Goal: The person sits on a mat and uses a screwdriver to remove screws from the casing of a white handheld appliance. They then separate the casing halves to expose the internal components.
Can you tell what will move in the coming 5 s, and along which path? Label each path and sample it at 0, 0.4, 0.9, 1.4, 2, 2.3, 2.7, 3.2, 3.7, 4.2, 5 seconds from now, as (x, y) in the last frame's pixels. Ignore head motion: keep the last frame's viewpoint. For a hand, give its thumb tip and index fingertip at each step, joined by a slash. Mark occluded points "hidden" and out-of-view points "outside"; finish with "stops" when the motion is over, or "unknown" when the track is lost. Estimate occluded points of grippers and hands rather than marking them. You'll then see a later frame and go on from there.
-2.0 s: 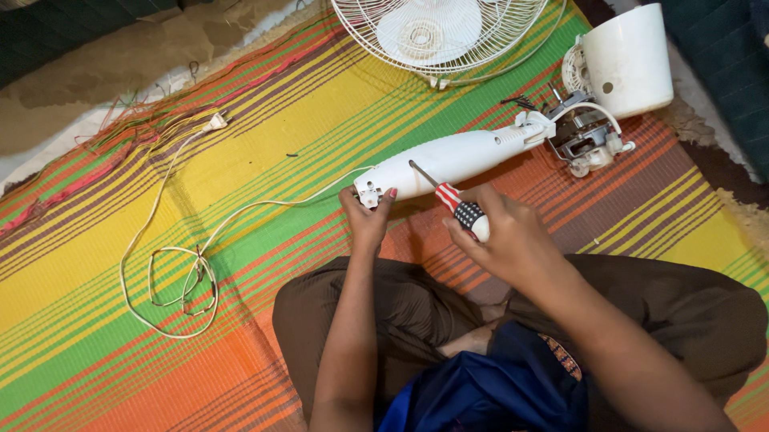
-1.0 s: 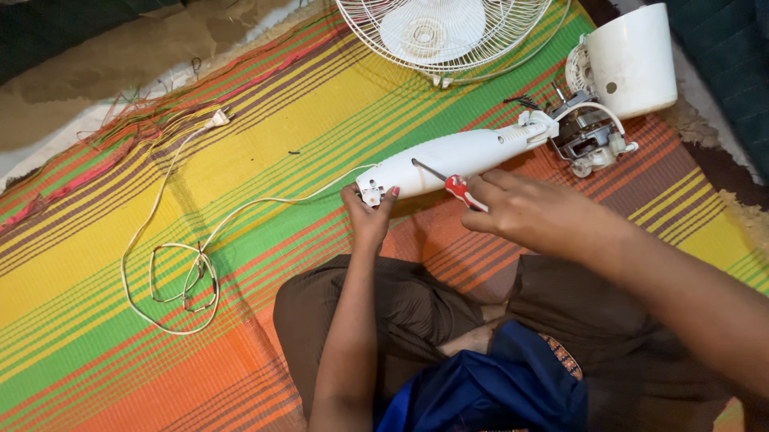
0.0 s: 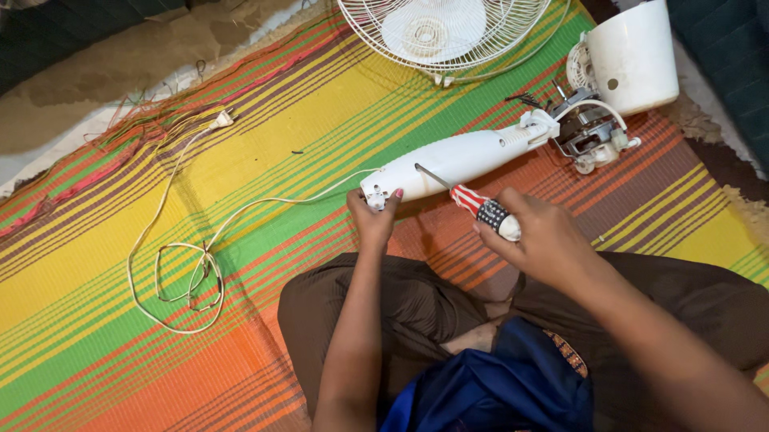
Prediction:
flag-patterned screwdriver: (469, 200) (463, 202) (469, 173) (468, 196) (424, 213) (415, 215) (416, 218) (425, 216) (420, 218) (417, 216) (398, 219)
left hand: (400, 192)/(368, 189) (400, 192)/(368, 189) (398, 190)/(367, 187) (397, 188)/(365, 185) (406, 188)/(362, 171) (407, 190)/(362, 172) (409, 190)/(363, 174) (408, 194)/(366, 173) (407, 195)/(365, 177) (406, 195)/(365, 179) (405, 218)/(385, 181)
right hand: (480, 228)/(503, 211) (504, 233)/(487, 217) (517, 200)/(504, 193) (503, 230)/(507, 201) (443, 251)/(440, 226) (428, 251)/(429, 225) (427, 254)/(425, 230) (459, 271)/(446, 259) (427, 251)/(444, 220) (462, 273)/(431, 243) (417, 230)/(400, 207)

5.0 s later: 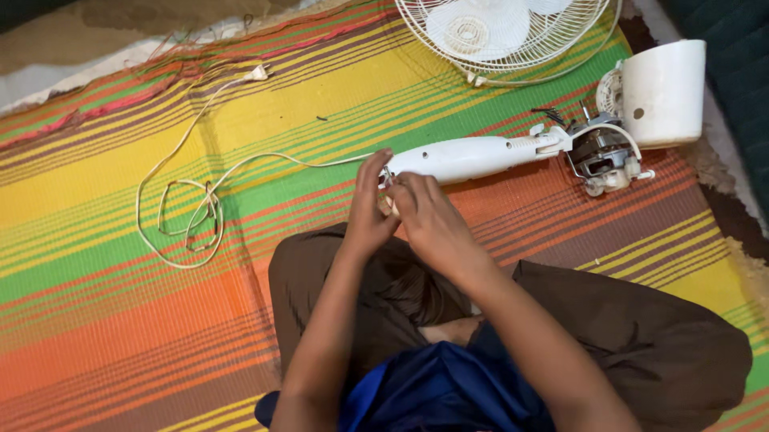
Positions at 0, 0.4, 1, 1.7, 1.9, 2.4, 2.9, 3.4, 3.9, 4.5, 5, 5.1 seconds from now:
flag-patterned screwdriver: (388, 199) (373, 184) (394, 200) (372, 208) (371, 187) (375, 140) (360, 122) (390, 153) (380, 143) (366, 138) (378, 133) (377, 135)
left hand: (398, 201)/(384, 161) (391, 183)/(367, 167) (406, 193)/(385, 189) (399, 225)/(368, 191) (413, 232)/(366, 193) (304, 263)/(333, 244) (309, 274)/(321, 268) (267, 275)/(261, 267) (396, 150)/(384, 120) (388, 143)/(361, 123) (391, 145)/(371, 120) (389, 145)/(370, 121)
right hand: (403, 213)/(389, 186) (454, 234)/(459, 198) (411, 249)/(428, 215) (384, 213)/(377, 192) (384, 192)/(373, 171) (385, 136)/(369, 128) (365, 135)/(354, 128) (399, 179)/(373, 162) (435, 187)/(420, 137) (472, 171)/(470, 143) stops

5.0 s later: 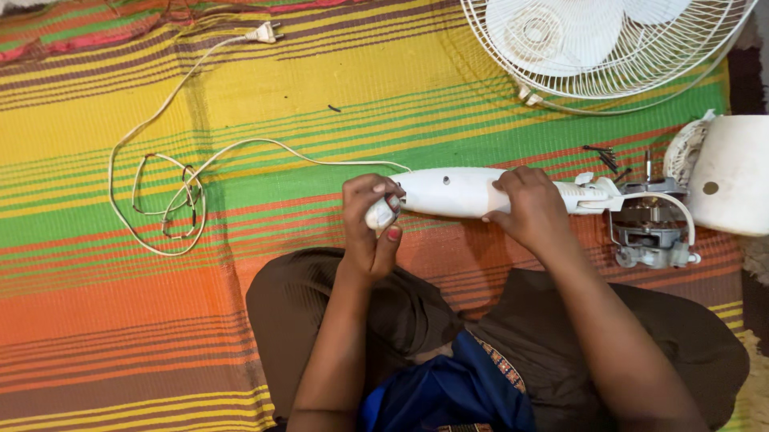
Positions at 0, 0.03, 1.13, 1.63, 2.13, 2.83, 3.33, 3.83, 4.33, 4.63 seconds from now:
flag-patterned screwdriver: (384, 209) (383, 212) (365, 224) (383, 231) (390, 227) (375, 220) (380, 237) (348, 232) (350, 240) (353, 237)
left hand: (397, 226)/(379, 190) (395, 227)/(377, 193) (370, 251)/(363, 221) (393, 257)/(391, 230) (406, 240)/(397, 213) (387, 233)/(382, 207) (397, 253)/(397, 236) (326, 263)/(339, 243) (349, 266)/(362, 241) (352, 261)/(366, 239)

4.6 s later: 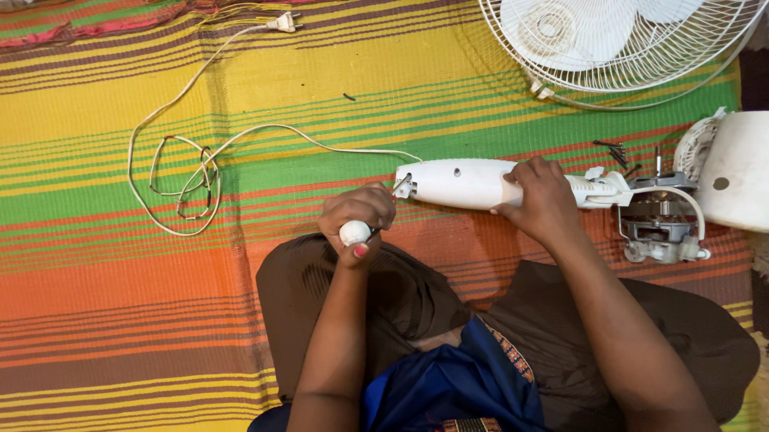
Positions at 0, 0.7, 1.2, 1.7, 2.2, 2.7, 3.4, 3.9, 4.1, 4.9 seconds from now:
flag-patterned screwdriver: (365, 221) (382, 221) (389, 217) (391, 188) (401, 217) (388, 230) (399, 225) (375, 211) (376, 206) (412, 210)
left hand: (365, 245)/(378, 225) (389, 243)/(398, 223) (398, 234)/(402, 210) (420, 186)/(401, 182) (420, 215)/(407, 206) (416, 241)/(401, 226) (430, 230)/(409, 224) (404, 232)/(383, 201) (405, 225)/(375, 190) (426, 226)/(415, 195)

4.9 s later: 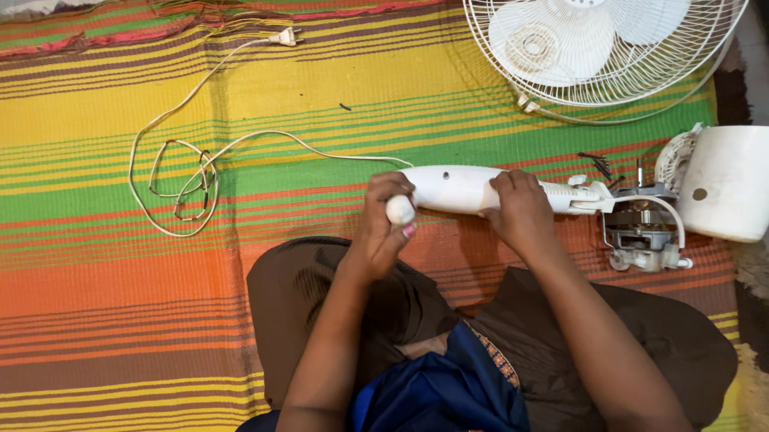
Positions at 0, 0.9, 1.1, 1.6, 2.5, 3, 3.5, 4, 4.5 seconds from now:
flag-patterned screwdriver: (400, 206) (398, 201) (389, 215) (381, 206) (365, 190) (386, 197) (374, 200) (382, 239) (384, 276)
long white fan stand casing: (490, 191) (506, 231) (503, 214) (493, 213) (485, 210) (500, 197) (485, 200) (491, 206) (491, 210)
left hand: (414, 222)/(403, 191) (408, 216)/(386, 179) (400, 204)/(385, 168) (413, 197)/(403, 175) (423, 200)/(409, 167) (411, 194)/(394, 177) (403, 193)/(388, 174) (423, 212)/(393, 183) (423, 216)/(390, 179)
right hand: (485, 214)/(495, 184) (402, 231)/(386, 204) (403, 227)/(392, 196) (360, 181)/(357, 170) (331, 206)/(358, 183) (376, 206)/(401, 190) (377, 219)/(388, 198) (367, 279)/(368, 262) (364, 326)/(373, 298)

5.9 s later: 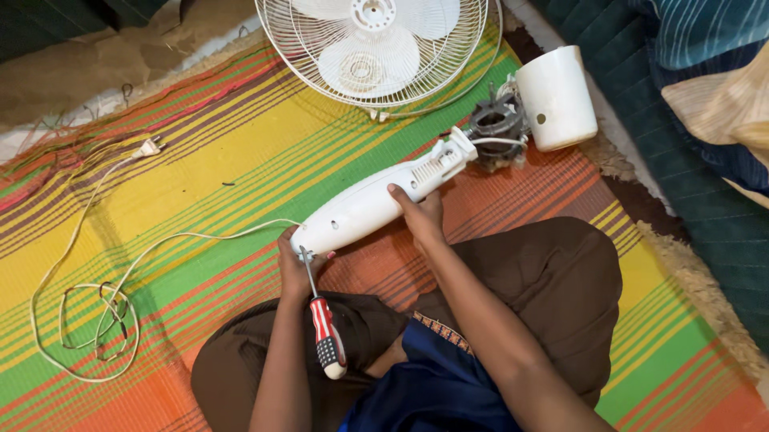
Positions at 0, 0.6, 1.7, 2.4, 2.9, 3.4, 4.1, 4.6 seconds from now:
flag-patterned screwdriver: (321, 316) (355, 303) (363, 293) (343, 279) (343, 276) (361, 282) (366, 283) (369, 281)
long white fan stand casing: (379, 199) (383, 183) (391, 175) (389, 166) stops
metal fan motor: (499, 130) (477, 97) (479, 109) stops
small white perforated disc: (509, 92) (517, 76) (514, 93) stops
left hand: (333, 251)/(298, 230) (351, 241)/(313, 229) (344, 247)/(316, 222) (313, 234)/(316, 220) (310, 225)/(316, 223) (307, 221)/(319, 222) stops
right hand: (392, 188)/(405, 178) (393, 163)/(408, 159) (368, 314)/(371, 308) (343, 305)/(358, 285) (354, 304)/(356, 292) (373, 291)/(363, 299) (367, 306)/(377, 289) (371, 304)/(383, 286)

